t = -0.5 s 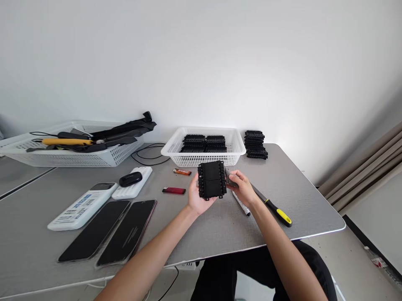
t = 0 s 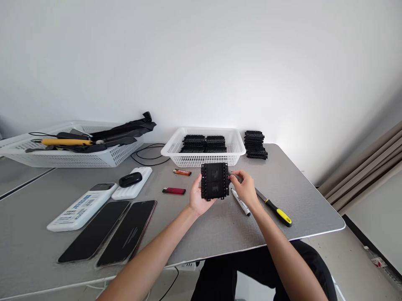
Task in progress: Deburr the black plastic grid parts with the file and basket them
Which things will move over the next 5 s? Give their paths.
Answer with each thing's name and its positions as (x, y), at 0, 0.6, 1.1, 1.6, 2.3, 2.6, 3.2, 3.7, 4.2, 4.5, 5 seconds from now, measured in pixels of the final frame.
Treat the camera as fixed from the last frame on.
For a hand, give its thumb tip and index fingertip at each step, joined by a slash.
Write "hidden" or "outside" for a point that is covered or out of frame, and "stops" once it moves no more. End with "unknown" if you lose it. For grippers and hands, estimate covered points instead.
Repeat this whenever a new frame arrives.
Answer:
black plastic grid part: (215, 181) (215, 181) (216, 181) (219, 184) (204, 174) (214, 181) (206, 175) (206, 176) (220, 185) (223, 190) (223, 189)
small grey abrasive cloth: (234, 177) (234, 180) (238, 172) (234, 173) (222, 191) (237, 173) (227, 183) (222, 187) (234, 178) stops
left hand: (202, 174)/(219, 172) (202, 174)/(218, 173) (201, 173)/(221, 172) (207, 175)/(225, 176) (190, 169)/(205, 167) (202, 172)/(219, 173) (191, 169)/(207, 167) (194, 170)/(209, 169) (212, 178)/(226, 176) (216, 182)/(229, 179) (219, 185)/(228, 179)
right hand: (233, 176)/(231, 177) (233, 179)/(235, 181) (237, 174)/(238, 167) (235, 175)/(229, 167) (225, 192)/(222, 194) (236, 176)/(232, 168) (229, 187)/(223, 187) (225, 189)/(220, 186) (233, 178)/(228, 173) (233, 180)/(229, 179) (232, 182)/(227, 180)

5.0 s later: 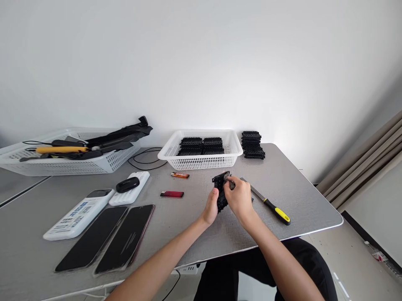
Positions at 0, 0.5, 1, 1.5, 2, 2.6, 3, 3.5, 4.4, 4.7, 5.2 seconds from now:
black plastic grid part: (221, 191) (221, 189) (220, 191) (221, 191) (217, 188) (212, 185) (210, 183) (210, 183) (210, 183) (216, 188) (220, 192)
small grey abrasive cloth: (229, 181) (228, 181) (228, 182) (228, 182) (225, 183) (220, 186) (218, 190) (219, 195) (230, 181) (225, 179) (224, 180)
left hand: (217, 187)/(226, 180) (218, 187)/(224, 179) (215, 186)/(226, 180) (214, 186)/(226, 179) (208, 181)/(223, 177) (201, 177)/(217, 176) (198, 175)/(214, 175) (199, 176)/(215, 174) (198, 175)/(216, 172) (205, 178)/(222, 175) (212, 183)/(227, 180)
right hand: (229, 183)/(224, 181) (227, 182)/(222, 182) (227, 184)/(224, 183) (229, 184)/(225, 188) (226, 184)/(224, 181) (223, 190)/(218, 185) (221, 195)/(217, 195) (222, 196)/(218, 199) (231, 183)/(225, 182) (227, 180)/(221, 174) (230, 184)/(223, 176)

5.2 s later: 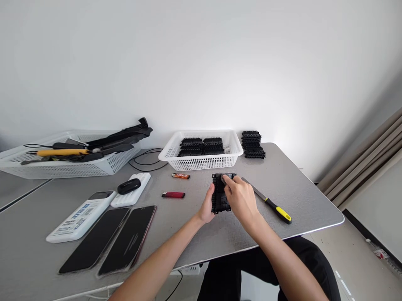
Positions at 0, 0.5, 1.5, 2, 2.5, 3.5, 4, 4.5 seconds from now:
black plastic grid part: (222, 192) (220, 190) (218, 186) (216, 187) (221, 191) (214, 185) (210, 183) (216, 187)
small grey abrasive cloth: (225, 180) (227, 181) (218, 189) (228, 181) (219, 183) (211, 195) (210, 201) (220, 183)
left hand: (213, 183)/(228, 180) (209, 181)/(226, 178) (207, 180)/(222, 182) (206, 178)/(223, 176) (209, 181)/(224, 178) (200, 177)/(217, 176) (197, 175)/(215, 174) (203, 178)/(219, 178)
right hand: (231, 184)/(224, 176) (230, 184)/(225, 180) (223, 193)/(217, 184) (230, 185)/(223, 186) (221, 188)/(214, 177) (217, 198)/(208, 190) (214, 203)/(204, 206) (224, 183)/(216, 178)

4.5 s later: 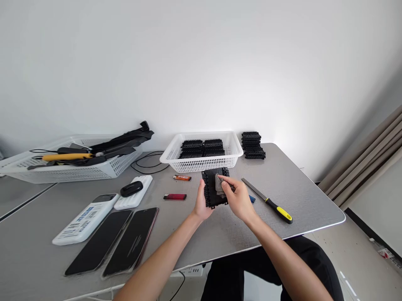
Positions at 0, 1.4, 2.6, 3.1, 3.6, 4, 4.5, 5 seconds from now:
small grey abrasive cloth: (220, 184) (223, 181) (207, 204) (211, 185) (208, 200) (217, 191) (217, 186) (213, 202)
left hand: (204, 179)/(220, 179) (205, 179)/(222, 177) (204, 178)/(214, 179) (212, 184)/(222, 186) (207, 180)/(215, 181) (205, 179)/(214, 179) (213, 184)/(222, 185) (208, 179)/(219, 179)
right hand: (224, 183)/(217, 178) (227, 183)/(219, 176) (211, 213)/(205, 206) (216, 193)/(210, 181) (213, 207)/(207, 200) (221, 195)/(211, 194) (222, 189)/(214, 178) (218, 207)/(212, 209)

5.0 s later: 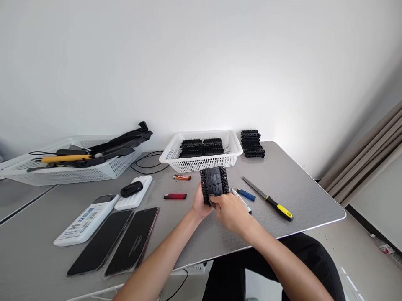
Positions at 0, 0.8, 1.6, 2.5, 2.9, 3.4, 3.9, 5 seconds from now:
black plastic grid part: (214, 185) (212, 184) (210, 184) (215, 188) (215, 189) (212, 187) (202, 183) (207, 182)
small grey abrasive cloth: (213, 201) (219, 198) (221, 196) (229, 178) (228, 179) (225, 180) hidden (216, 198)
left hand: (208, 178)/(218, 178) (202, 176)/(221, 178) (201, 175)/(219, 174) (215, 178)/(213, 175) (217, 180)/(215, 176) (213, 177)/(212, 175) (204, 171)/(201, 172) (196, 171)/(202, 174)
right hand: (218, 206)/(212, 208) (223, 198)/(219, 201) (226, 193)/(216, 194) (228, 179)/(224, 175) (229, 180)/(222, 175) (227, 184)/(220, 179) unknown

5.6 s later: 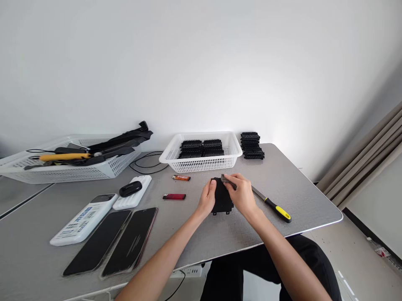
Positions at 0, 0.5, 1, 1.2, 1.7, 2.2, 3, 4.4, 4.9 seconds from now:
black plastic grid part: (222, 196) (210, 184) (220, 192) (223, 196) (212, 186) (209, 184) (204, 180) (226, 190) (217, 185)
small grey abrasive cloth: (227, 181) (210, 203) (230, 178) (225, 182) (208, 206) (229, 179) (224, 194) (235, 174) (234, 175)
left hand: (215, 180)/(220, 182) (196, 173)/(203, 174) (201, 179)/(212, 175) (208, 181)/(218, 177) (189, 175)/(210, 171) unknown
right hand: (229, 182)/(222, 175) (216, 204)/(207, 206) (231, 179)/(225, 173) (226, 183)/(219, 178) (214, 207)/(205, 209) (229, 181)/(223, 175) (223, 197)/(216, 196) (236, 173)/(236, 171) (234, 175)/(229, 167)

